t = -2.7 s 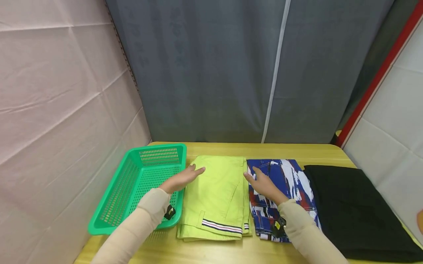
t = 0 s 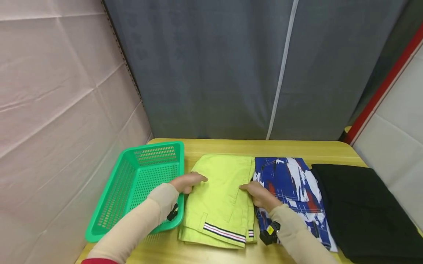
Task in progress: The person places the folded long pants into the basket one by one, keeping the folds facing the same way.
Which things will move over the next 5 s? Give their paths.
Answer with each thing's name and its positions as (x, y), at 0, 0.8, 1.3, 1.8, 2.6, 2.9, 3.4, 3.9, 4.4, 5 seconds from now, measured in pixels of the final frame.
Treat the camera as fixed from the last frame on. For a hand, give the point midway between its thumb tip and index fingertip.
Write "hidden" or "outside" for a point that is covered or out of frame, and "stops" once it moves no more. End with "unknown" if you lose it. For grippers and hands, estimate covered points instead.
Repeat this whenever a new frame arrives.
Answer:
folded lime green pants: (221, 198) (221, 198) (221, 198) (221, 198) (225, 194) (228, 190) (229, 188) (224, 185) (214, 183) (196, 176)
left hand: (201, 178) (199, 177) (199, 178) (198, 177) (200, 174) (202, 169) (200, 168) (193, 166) (180, 162) (161, 152)
right hand: (239, 188) (241, 190) (241, 190) (241, 190) (247, 182) (249, 175) (250, 169) (247, 165) (238, 163) (221, 155)

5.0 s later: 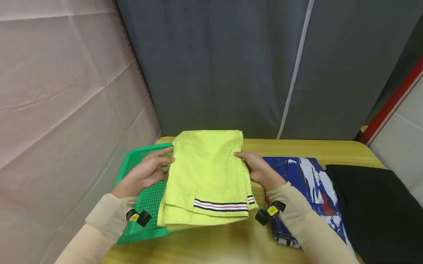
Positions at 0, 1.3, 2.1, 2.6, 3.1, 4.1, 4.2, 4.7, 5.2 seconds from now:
folded lime green pants: (208, 177) (162, 183) (157, 186) (157, 186) (157, 189) (159, 187) stops
left hand: (172, 152) (128, 165) (124, 173) (125, 175) (131, 180) (148, 222) (148, 222) (148, 223) (149, 214)
right hand: (232, 155) (187, 158) (183, 162) (182, 164) (174, 175) (176, 216) (176, 218) (175, 218) (178, 212)

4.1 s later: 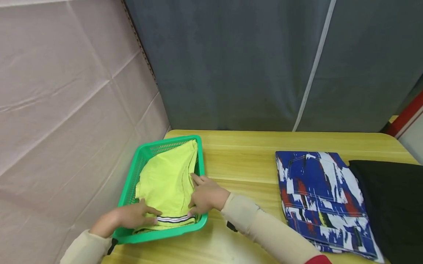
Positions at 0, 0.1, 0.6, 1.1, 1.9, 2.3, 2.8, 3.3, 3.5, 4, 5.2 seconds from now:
left hand: (158, 221) (159, 221) (159, 222) (159, 214) (191, 188) (215, 184) (250, 183) (277, 178) (282, 179) (290, 190) (299, 202)
right hand: (187, 216) (187, 217) (186, 217) (189, 211) (217, 173) (251, 163) (292, 163) (340, 167) (361, 170) (385, 182) (365, 197)

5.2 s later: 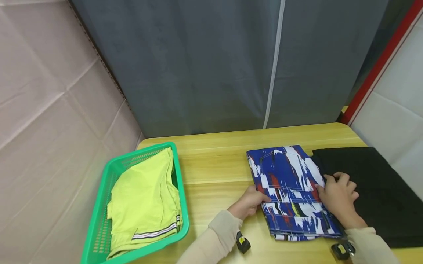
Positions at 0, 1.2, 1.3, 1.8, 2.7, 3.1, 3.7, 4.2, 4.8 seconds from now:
folded blue patterned pants: (291, 191) (288, 193) (288, 193) (286, 192) (270, 183) (257, 184) (232, 185) (234, 185) hidden
left hand: (273, 196) (270, 196) (270, 196) (266, 192) (248, 178) (235, 176) (208, 176) (207, 175) unknown
right hand: (327, 184) (317, 191) (319, 189) (318, 185) (297, 176) (284, 174) (261, 175) (261, 177) unknown

